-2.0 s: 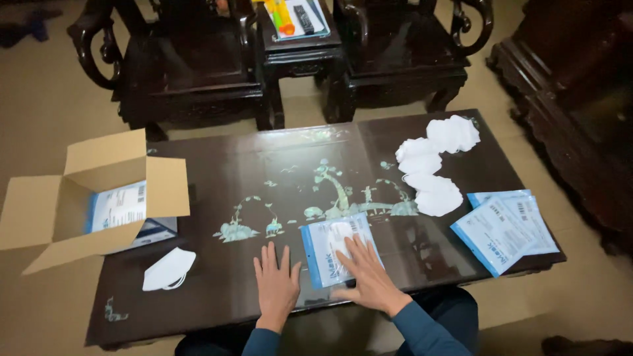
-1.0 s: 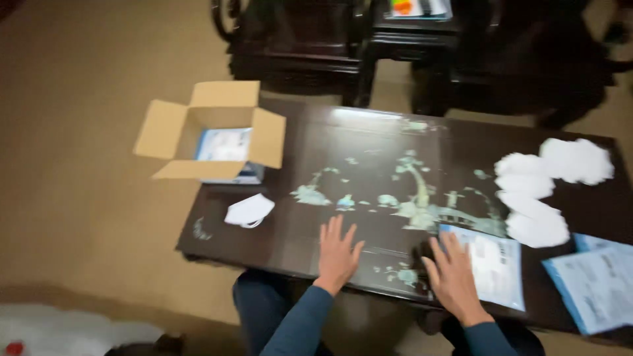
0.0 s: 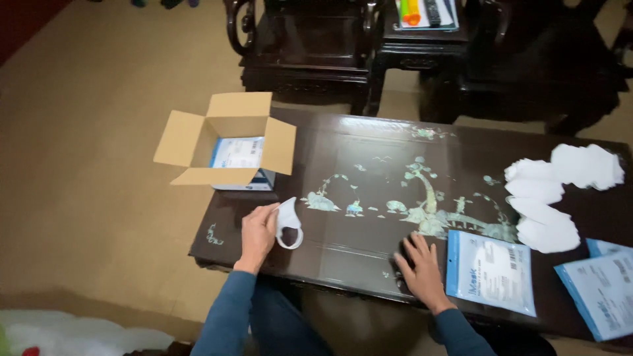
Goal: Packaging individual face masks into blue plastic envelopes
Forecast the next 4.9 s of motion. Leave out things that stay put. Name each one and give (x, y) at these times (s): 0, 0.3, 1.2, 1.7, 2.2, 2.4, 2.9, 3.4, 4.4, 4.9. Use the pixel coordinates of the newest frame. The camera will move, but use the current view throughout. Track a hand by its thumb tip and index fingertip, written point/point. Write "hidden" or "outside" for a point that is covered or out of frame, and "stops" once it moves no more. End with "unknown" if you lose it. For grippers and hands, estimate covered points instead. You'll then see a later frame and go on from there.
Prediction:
blue plastic mask envelope: (491, 272) (491, 272) (491, 272) (491, 272) (491, 272) (491, 272) (494, 269) (454, 258) (409, 254) (405, 247)
white face mask: (287, 217) (356, 238) (385, 238) (388, 232) (381, 253) (367, 252) (385, 256) (412, 264) hidden hidden
left hand: (276, 212)/(280, 207) (356, 233)/(352, 213) (378, 256)/(373, 241) (380, 246)/(378, 245) (384, 248)/(383, 251) (368, 246)/(366, 252) (385, 251)/(386, 256) (410, 262)/(410, 264) (414, 255)/(413, 253) (391, 246)/(368, 230)
right hand: (398, 256)/(402, 238) (374, 252)/(378, 225) (386, 258)/(388, 243) (400, 242)/(393, 242) (401, 250)/(403, 246) (456, 254)/(473, 248) (463, 269)/(469, 272) (436, 266)/(438, 268) (433, 260)/(452, 251) (415, 254)/(423, 246)

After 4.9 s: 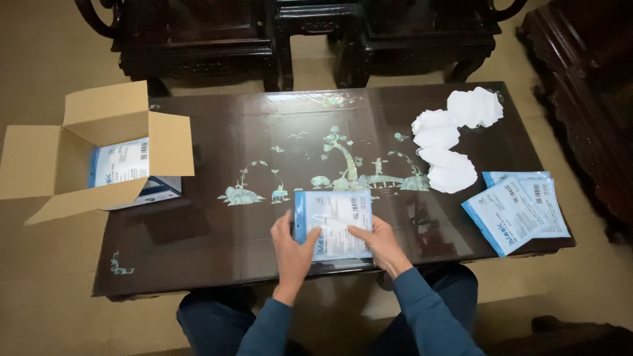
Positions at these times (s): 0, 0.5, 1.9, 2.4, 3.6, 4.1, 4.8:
blue plastic mask envelope: (333, 225) (315, 221) (317, 227) (317, 237) (121, 156) (116, 171) (116, 161)
left hand: (319, 229)/(295, 218) (324, 234)/(320, 214) (297, 221)/(304, 211) (314, 231)/(294, 223) (114, 151)/(82, 124) (141, 187)/(146, 161) (267, 228)/(255, 211)
right hand: (345, 229)/(351, 219) (327, 234)/(325, 217) (342, 256)/(329, 225) (330, 247)/(335, 221) (355, 212)/(371, 195) (354, 212)/(370, 194) (386, 199)/(391, 194)

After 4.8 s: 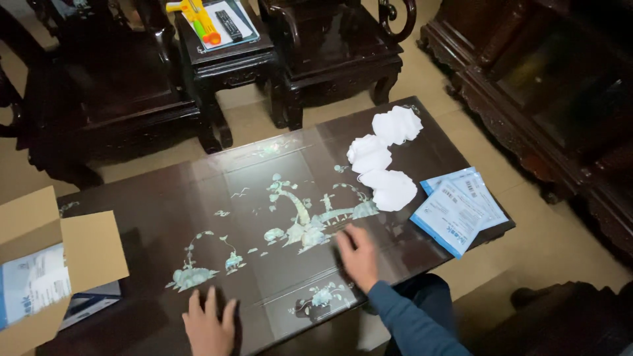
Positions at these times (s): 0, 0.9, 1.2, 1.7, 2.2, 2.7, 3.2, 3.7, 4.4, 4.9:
stack of white face masks: (392, 189) (392, 189) (385, 193) (381, 205) (238, 298) (132, 342) (132, 337) (131, 349) stops
white face mask: hidden hidden hidden hidden hidden hidden hidden (241, 304) (290, 262) (294, 267)
left hand: (230, 303)/(212, 289) (230, 302)/(218, 295) (229, 302)/(217, 296) (230, 303)/(217, 297) (235, 303)/(233, 295) (129, 342)/(81, 347) (137, 339)/(103, 346) (232, 310)/(226, 308) (284, 272)/(283, 278) (285, 278)/(286, 272)
right hand: (343, 236)/(346, 229) (400, 184)/(422, 168) (385, 196)/(401, 164) (379, 207)/(390, 184) (248, 295)/(258, 294) (308, 275)/(315, 250) (306, 274)/(314, 250) (296, 267)/(299, 248) (296, 275)/(305, 281) (303, 273)/(299, 268)

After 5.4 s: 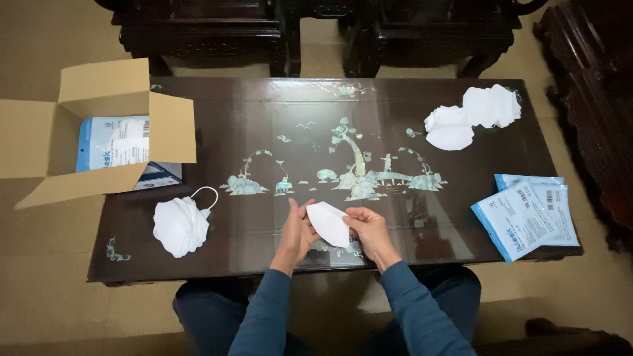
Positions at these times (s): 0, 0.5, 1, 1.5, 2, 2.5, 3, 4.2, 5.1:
white face mask: (329, 223) (321, 224) (323, 224) (325, 224) (325, 225) (324, 225) (323, 225) (305, 233) hidden
blue plastic mask envelope: (514, 220) (514, 220) (515, 223) (515, 221) (509, 219) (512, 218) (511, 229) (341, 192) (331, 213)
left hand: (297, 200)/(313, 202) (323, 218)/(320, 214) (324, 217)/(323, 213) (324, 218)/(324, 213) (324, 217)/(324, 214) (324, 218)/(324, 212) (323, 218)/(322, 213) (305, 225)/(301, 224) (314, 208)/(324, 218)
right hand: (343, 220)/(346, 213) (349, 213)/(355, 206) (516, 250)/(518, 259) (508, 256)/(506, 260) (511, 246)/(503, 255) (499, 236)/(536, 251) (504, 252)/(503, 255) (334, 224)/(335, 218) (315, 241)/(316, 236)

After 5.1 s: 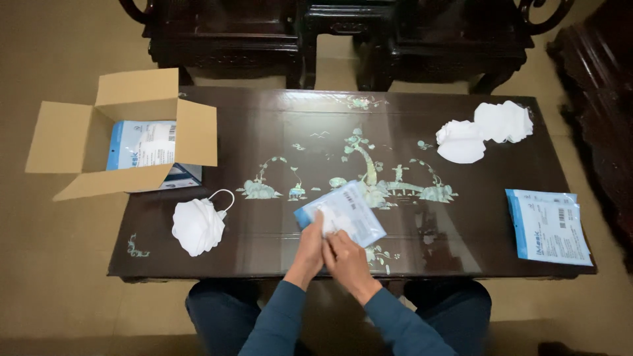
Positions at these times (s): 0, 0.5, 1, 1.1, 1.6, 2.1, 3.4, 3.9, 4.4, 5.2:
blue plastic mask envelope: (341, 218) (352, 224) (354, 216) (355, 217) (405, 211) (412, 215) stops
white face mask: hidden hidden hidden hidden hidden hidden (329, 248) (327, 244) (327, 243) (326, 233)
left hand: (325, 212)/(334, 222) (350, 224)/(341, 225) (341, 218)/(325, 206) (341, 221)/(332, 201) (311, 232)/(304, 212) (206, 224)/(188, 218) (315, 236)/(320, 232) (317, 233)/(320, 225) (323, 240)/(313, 230) (322, 229)/(323, 224)
right hand: (325, 244)/(326, 240) (367, 229)/(370, 217) (349, 224)/(354, 208) (348, 225)/(351, 208) (395, 222)/(393, 203) (397, 221)/(400, 210) (345, 240)/(333, 225) (336, 222)/(335, 232) (333, 237)/(341, 230) (338, 236)/(337, 237)

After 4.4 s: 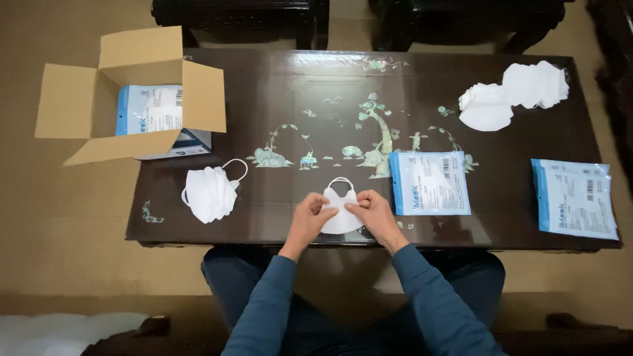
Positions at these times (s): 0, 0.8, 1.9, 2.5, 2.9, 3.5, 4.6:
blue plastic mask envelope: (429, 183) (429, 183) (416, 192) (397, 196) (385, 192) (366, 206) (358, 200)
white face mask: (340, 214) (339, 204) (374, 200) (366, 198) hidden hidden hidden
left hand: (336, 211)/(326, 201) (335, 199)/(336, 194) (373, 196)/(373, 197) (373, 193)/(378, 198) (381, 184)/(384, 196) (355, 202)/(350, 206) (349, 203)/(333, 192)
right hand: (346, 208)/(354, 202) (351, 207)/(351, 208) (395, 204)/(398, 202) (381, 209)/(383, 208) (369, 217)/(373, 217) (386, 204)/(387, 198) (373, 200)/(395, 181)

